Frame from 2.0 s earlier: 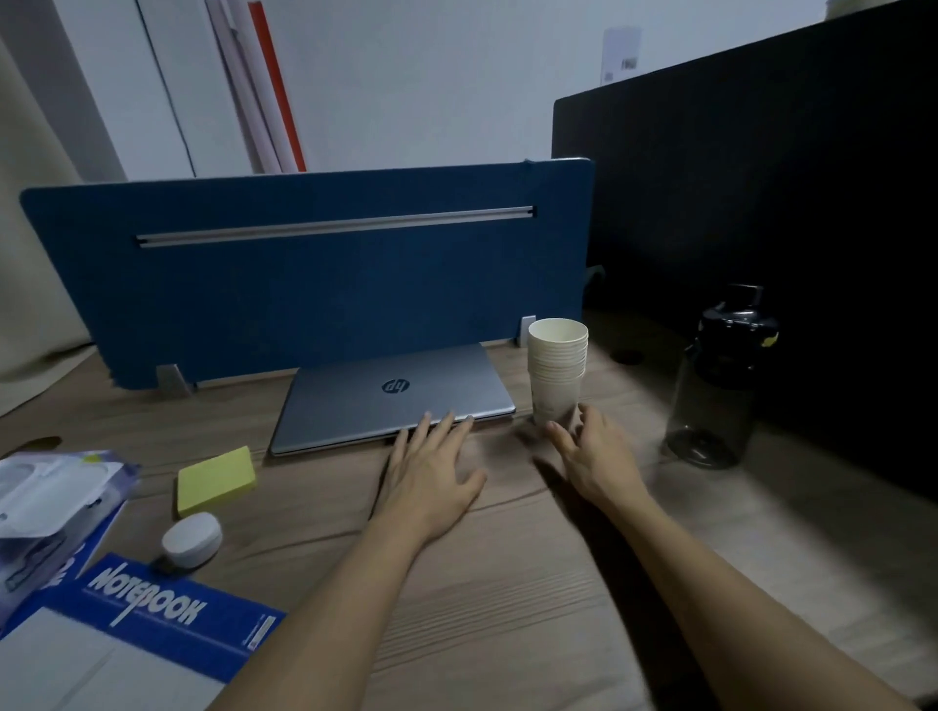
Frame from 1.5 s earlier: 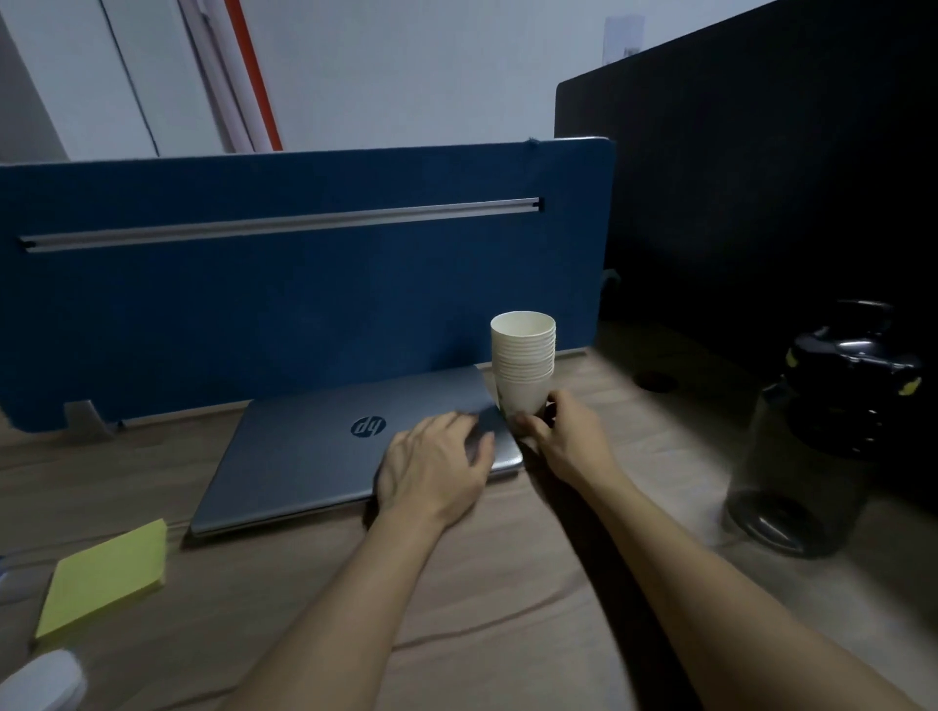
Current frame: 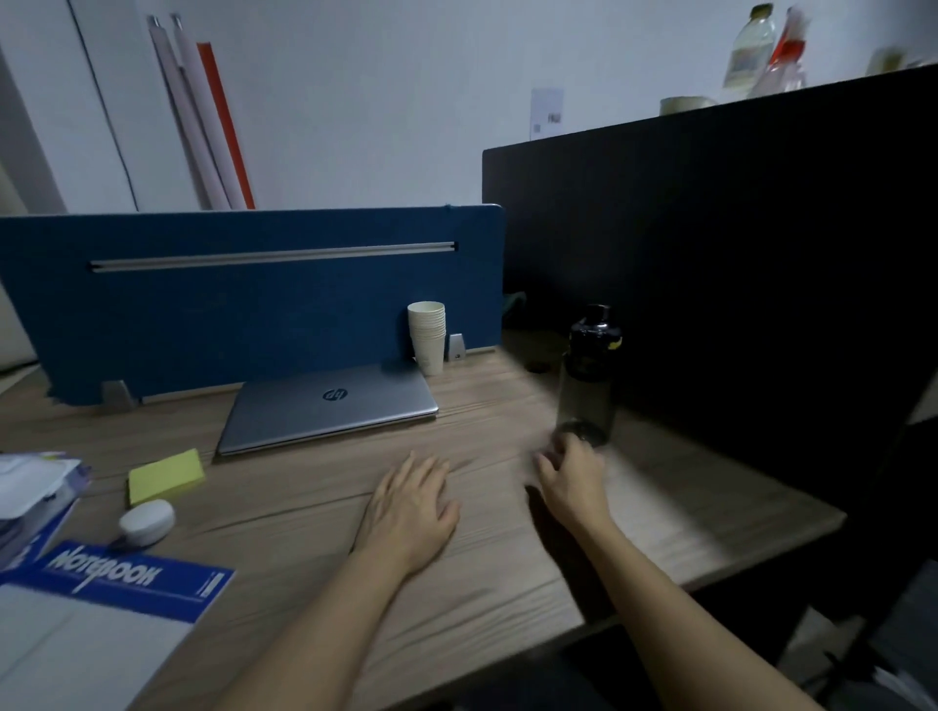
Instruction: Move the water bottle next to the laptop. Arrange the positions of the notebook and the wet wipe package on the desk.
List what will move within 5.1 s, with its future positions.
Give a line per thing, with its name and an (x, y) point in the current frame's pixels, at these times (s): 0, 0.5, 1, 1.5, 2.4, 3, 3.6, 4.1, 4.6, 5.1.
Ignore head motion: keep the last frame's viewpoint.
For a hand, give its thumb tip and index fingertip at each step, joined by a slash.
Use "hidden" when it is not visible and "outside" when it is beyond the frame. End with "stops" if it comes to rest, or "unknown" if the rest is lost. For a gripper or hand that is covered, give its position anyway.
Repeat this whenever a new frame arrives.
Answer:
dark translucent water bottle: (589, 381) (588, 382) (533, 370) (483, 346) (464, 321) stops
white earbud case: (147, 522) (147, 522) (147, 522) (147, 522) (147, 522) (147, 522) (147, 522) (147, 522) (203, 497) (362, 450)
blue and white notebook: (95, 627) (95, 627) (95, 627) (95, 627) (95, 627) (95, 627) (95, 627) (95, 627) (156, 603) (206, 572)
left hand: (454, 496)/(445, 457) (455, 497)/(441, 449) (425, 447)/(410, 409) (409, 405)/(401, 396) (413, 394)/(406, 392) (397, 430)/(390, 414) (293, 540)/(292, 522) (123, 566)/(99, 525) (162, 530)/(175, 491) (235, 507)/(244, 480)
right hand: (538, 455)/(552, 443) (570, 440)/(613, 421) (515, 417)/(554, 390) (471, 391)/(494, 371) (456, 364)/(478, 354) (446, 410)/(466, 387) (302, 522)/(323, 484) (187, 534)/(209, 493) (177, 510)/(184, 490) (343, 462)/(354, 444)

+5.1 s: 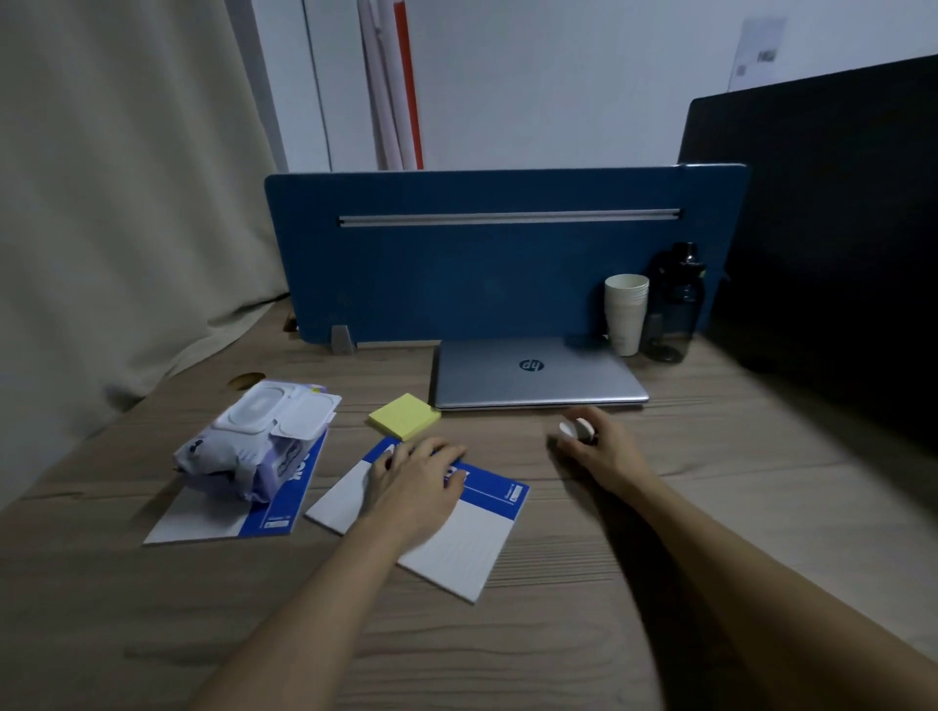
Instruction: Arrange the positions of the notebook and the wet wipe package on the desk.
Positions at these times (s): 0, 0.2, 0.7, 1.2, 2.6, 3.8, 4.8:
white earbud case: (576, 431) (593, 428) (588, 426) (613, 438) (632, 442) stops
yellow sticky note pad: (405, 416) (406, 412) (412, 422) (494, 448) (576, 449) stops
purple and white wet wipe package: (256, 438) (256, 438) (256, 438) (256, 438) (276, 428) stops
blue and white notebook: (425, 516) (444, 572) stops
left hand: (461, 465)/(463, 439) (439, 450)/(419, 413) (427, 438)/(387, 407) (504, 468)/(478, 429) (315, 434)/(294, 392) (290, 419)/(257, 388) (299, 457)/(234, 401)
right hand: (557, 440)/(565, 422) (568, 433)/(579, 417) (564, 434)/(578, 409) (599, 444)/(607, 423) (380, 477)/(386, 436) (375, 445)/(381, 426) (479, 447)/(478, 435)

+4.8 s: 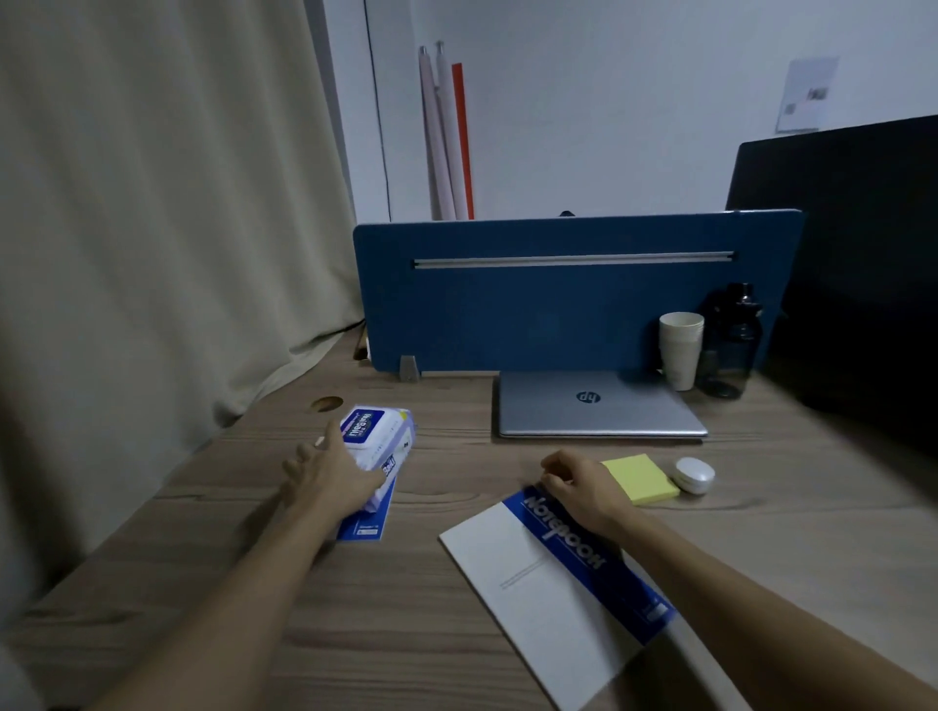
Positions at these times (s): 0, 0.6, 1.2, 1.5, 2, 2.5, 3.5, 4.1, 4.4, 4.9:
purple and white wet wipe package: (366, 450) (449, 444) (442, 454) (442, 454) (442, 454) (442, 454) (444, 447) (438, 419) (426, 408) (406, 392)
blue and white notebook: (554, 586) (554, 589) (560, 604) (562, 635) (415, 599) (326, 539) (351, 490) (338, 458) (326, 442) (323, 428)
blue and white notebook: (359, 517) (359, 517) (359, 517) (359, 517) (359, 517) (359, 517) (301, 467) hidden hidden hidden
left hand: (383, 474)/(329, 421) (477, 496)/(415, 423) (490, 565)/(414, 505) (487, 597)/(450, 572) (351, 516)/(328, 505) (296, 536)/(267, 512) (335, 523)/(316, 492) (335, 497)/(296, 473) (317, 476)/(287, 463) (304, 460)/(283, 450)
right hand: (545, 472)/(543, 461) (560, 493)/(559, 474) (562, 538)/(568, 509) (561, 572)/(561, 526) (472, 566)/(480, 560) (394, 530)/(395, 530) (446, 485)/(457, 432) (446, 453)/(449, 405) (436, 438)/(437, 392) (414, 418)/(416, 376)

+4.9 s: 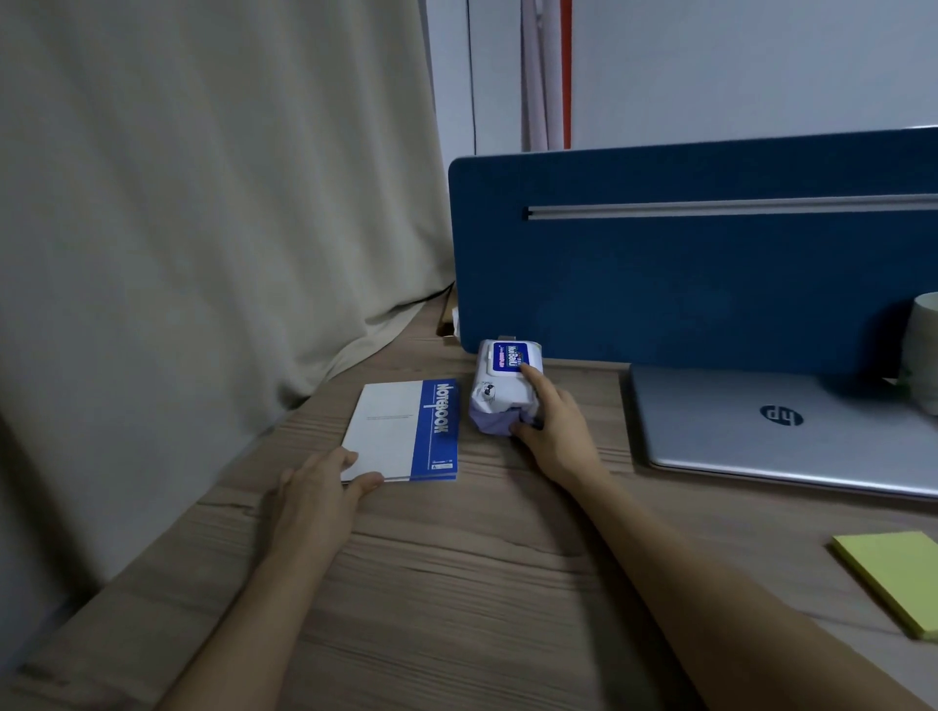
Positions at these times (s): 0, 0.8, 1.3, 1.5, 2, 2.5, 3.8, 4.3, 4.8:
blue and white notebook: (402, 430) (397, 425) (403, 428) (405, 442) (441, 536) (559, 583) (587, 511) stops
left hand: (375, 471)/(351, 453) (362, 465)/(341, 442) (362, 483)/(347, 447) (366, 500)/(347, 462) (400, 628)/(369, 557) (489, 679)/(469, 591) (512, 467)/(485, 428) (552, 422)/(482, 361) (521, 409)/(481, 360)
right hand: (519, 424)/(524, 366) (494, 422)/(543, 361) (465, 467)/(464, 445) (477, 489)/(470, 459) (554, 617)/(530, 550) (651, 687)/(632, 627) (639, 495)/(650, 481) (608, 436)/(619, 419) (605, 431)/(607, 420)

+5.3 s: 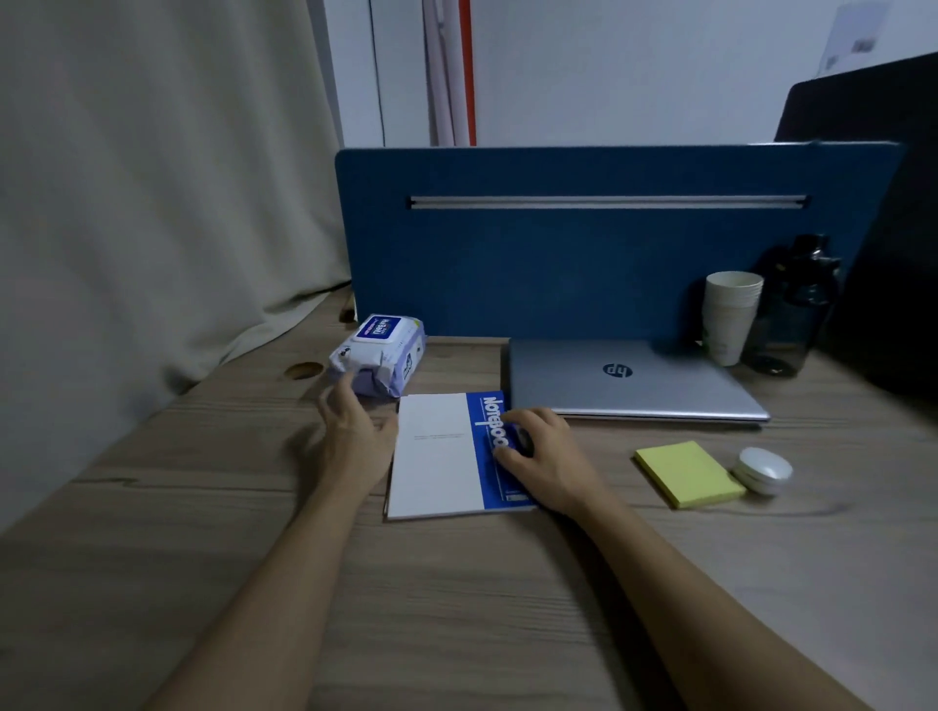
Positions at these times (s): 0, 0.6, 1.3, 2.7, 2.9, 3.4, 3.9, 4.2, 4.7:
white earbud case: (762, 471) (762, 471) (762, 471) (762, 471) (762, 471) (762, 471) (759, 465) (757, 461) (682, 444)
yellow sticky note pad: (689, 474) (689, 474) (689, 474) (689, 474) (689, 474) (689, 474) (689, 474) (689, 474) (620, 458)
blue and white notebook: (457, 453) (460, 473) (458, 420) (458, 383) (457, 379) (476, 386) stops
left hand: (398, 416)/(355, 378) (423, 512)/(396, 458) (409, 447)/(402, 438) (407, 385)/(346, 343) (408, 388)/(353, 344) (423, 427)/(388, 366) (646, 522)/(610, 427) (726, 525)/(662, 427) (634, 481)/(582, 392)
right hand: (495, 443)/(504, 412) (509, 534)/(514, 491) (501, 447)/(510, 435) (487, 402)/(500, 387) (488, 398)/(499, 387) (525, 431)/(533, 412) (693, 488)/(716, 461) (733, 488)/(754, 449) (671, 464)/(679, 443)

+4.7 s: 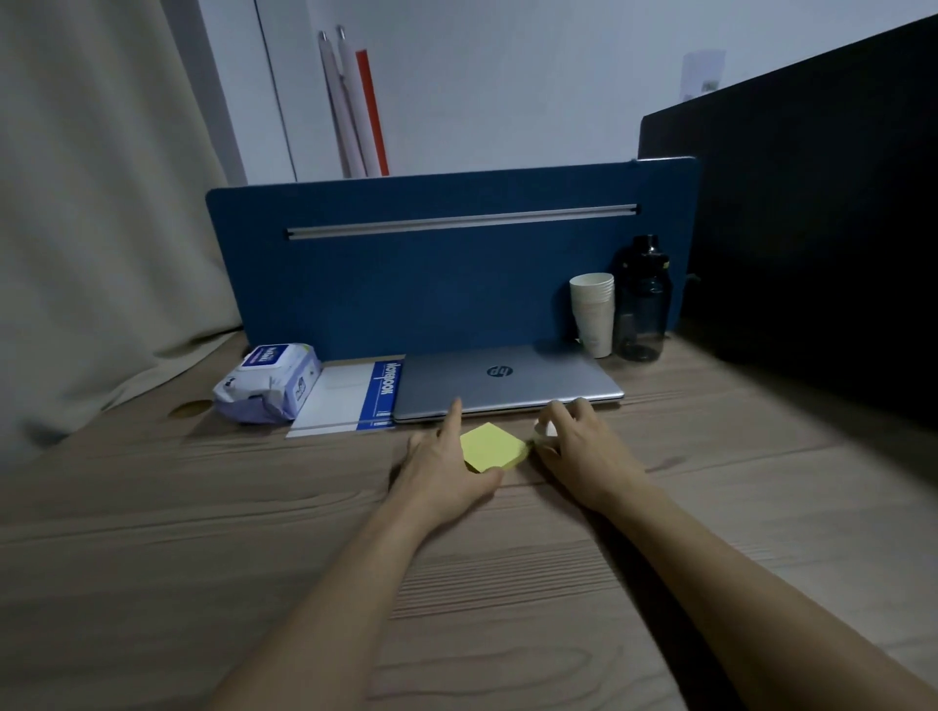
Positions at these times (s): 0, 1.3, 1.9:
white earbud case: (547, 427) (404, 382) (365, 400)
yellow sticky note pad: (491, 447) (372, 385) (353, 385)
left hand: (502, 466)/(453, 390) (369, 377)/(343, 358) (331, 428)/(337, 414)
right hand: (536, 446)/(542, 426) (400, 390)/(407, 376) (362, 404)/(369, 390)

